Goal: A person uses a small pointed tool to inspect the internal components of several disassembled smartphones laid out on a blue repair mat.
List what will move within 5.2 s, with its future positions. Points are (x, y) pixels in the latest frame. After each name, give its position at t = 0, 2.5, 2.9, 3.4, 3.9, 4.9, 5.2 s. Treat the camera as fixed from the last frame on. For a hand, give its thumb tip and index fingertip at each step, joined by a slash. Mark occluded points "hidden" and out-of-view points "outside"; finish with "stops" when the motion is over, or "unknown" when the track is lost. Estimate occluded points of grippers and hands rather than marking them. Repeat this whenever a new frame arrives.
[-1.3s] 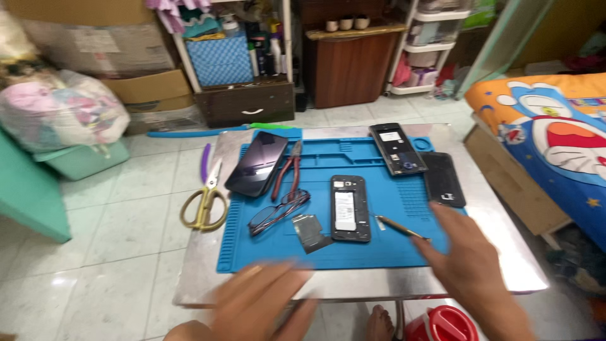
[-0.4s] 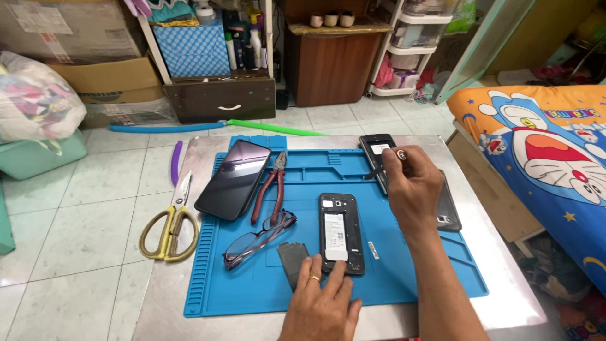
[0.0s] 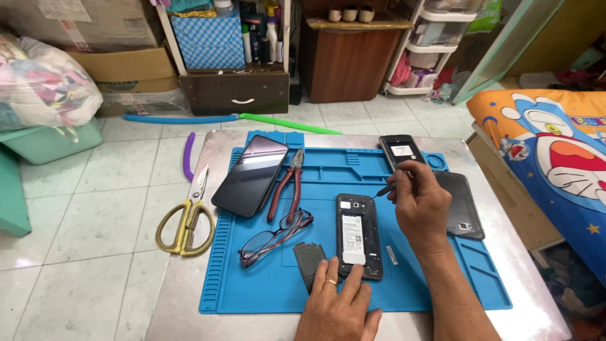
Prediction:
dark-framed eyeglasses: (276, 237) (276, 237) (276, 237) (276, 237) (290, 228) (222, 248) (213, 264)
left hand: (380, 317)/(366, 289) (380, 286)/(375, 289) (385, 323)/(371, 290) (384, 320)/(371, 287) (315, 262)/(305, 233) (244, 260)/(218, 234) (373, 278)/(361, 238)
right hand: (399, 172)/(398, 169) (383, 173)/(392, 153) (385, 172)/(379, 158) (388, 173)/(383, 155) (390, 176)/(380, 148) (387, 178)/(385, 145) (386, 186)/(376, 152)

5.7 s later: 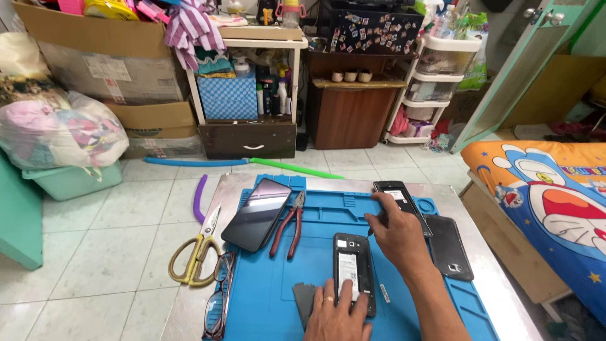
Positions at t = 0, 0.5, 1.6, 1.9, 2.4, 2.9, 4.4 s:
left hand: (371, 331)/(362, 300) (370, 330)/(360, 312) (379, 330)/(369, 313) (378, 326)/(367, 318) (380, 332)/(371, 316) (373, 333)/(367, 318) outside/(368, 338)

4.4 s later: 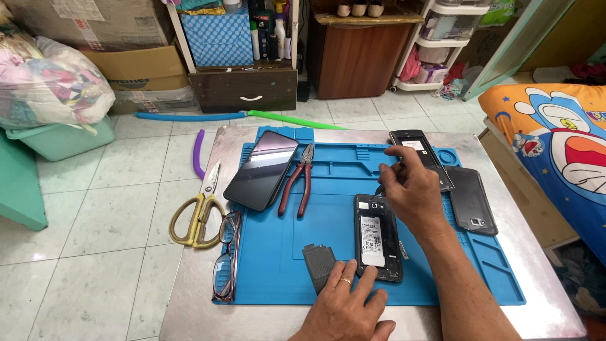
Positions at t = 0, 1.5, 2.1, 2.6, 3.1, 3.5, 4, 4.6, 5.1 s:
small precision screwdriver: (393, 173) (387, 174) (382, 174) (382, 174) (375, 179) (381, 168) (381, 171) (381, 175) (384, 175)
red-handled pliers: (300, 177) (300, 177) (300, 177) (300, 177) (300, 177) (300, 177) (300, 177) (300, 166) (289, 140)
right hand: (383, 167)/(385, 154) (375, 171)/(382, 155) (370, 169)/(377, 158) (374, 170)/(377, 157) (373, 178)/(364, 157) (376, 173)/(372, 154) (381, 182)/(375, 151) (371, 175)/(369, 145) (379, 170)/(380, 146)

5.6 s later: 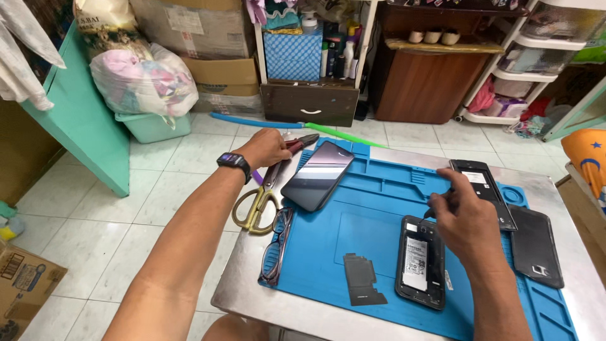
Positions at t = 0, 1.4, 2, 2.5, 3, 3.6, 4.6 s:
small precision screwdriver: (438, 202) (440, 199) (442, 200) (439, 202) (440, 200) (430, 196) (427, 195)
red-handled pliers: (292, 146) (401, 167) stops
left hand: (290, 155)/(278, 164) (387, 316)/(405, 309) outside/(440, 336) outside/(444, 333) outside/(439, 332) (445, 338)/(438, 333) (439, 323)/(434, 315)
right hand: (434, 199)/(438, 172) (436, 200)/(433, 171) (430, 204)/(430, 173) (433, 200)/(436, 173) (435, 199)/(437, 170) (427, 195)/(424, 173) (414, 186)/(429, 182)

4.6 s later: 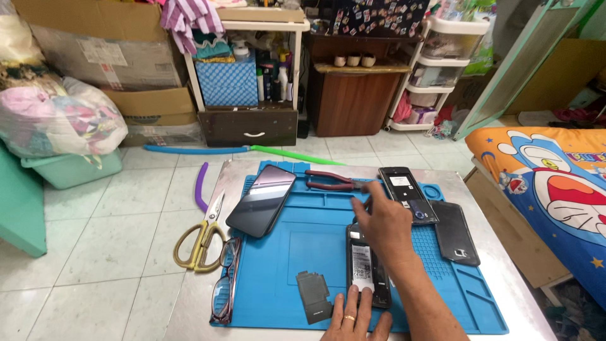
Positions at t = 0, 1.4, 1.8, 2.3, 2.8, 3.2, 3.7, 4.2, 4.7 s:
right hand: (353, 200)/(364, 194) (348, 206)/(353, 187) (358, 212)/(350, 188) (358, 210)/(354, 184) (356, 206)/(361, 185) (352, 206)/(358, 182) (360, 210)/(355, 178) stops

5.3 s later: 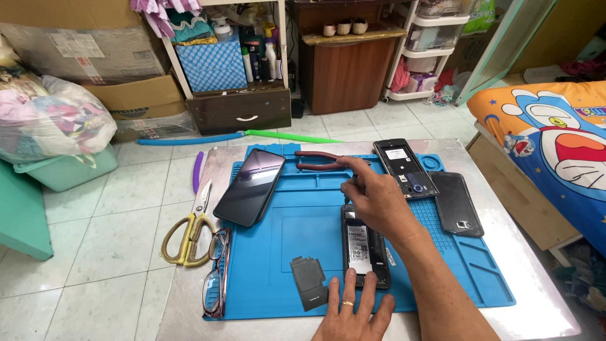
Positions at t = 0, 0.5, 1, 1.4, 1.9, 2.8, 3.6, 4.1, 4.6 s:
small precision screwdriver: (352, 186) (349, 185) (347, 185) (350, 184) (352, 183) (383, 201) (390, 212) (391, 205) (387, 215)
left hand: (394, 310)/(389, 301) (390, 302)/(383, 299) (396, 301)/(386, 300) (397, 302)/(384, 300) (392, 300)/(382, 302) (390, 321)/(390, 304) (388, 317)/(387, 301) stops
right hand: (347, 186)/(338, 161) (342, 186)/(336, 159) (342, 187)/(333, 165) (343, 187)/(338, 156) (345, 187)/(343, 153) (376, 201)/(378, 174) (394, 204)/(385, 196) (387, 205)/(379, 201) (364, 208)/(380, 201)

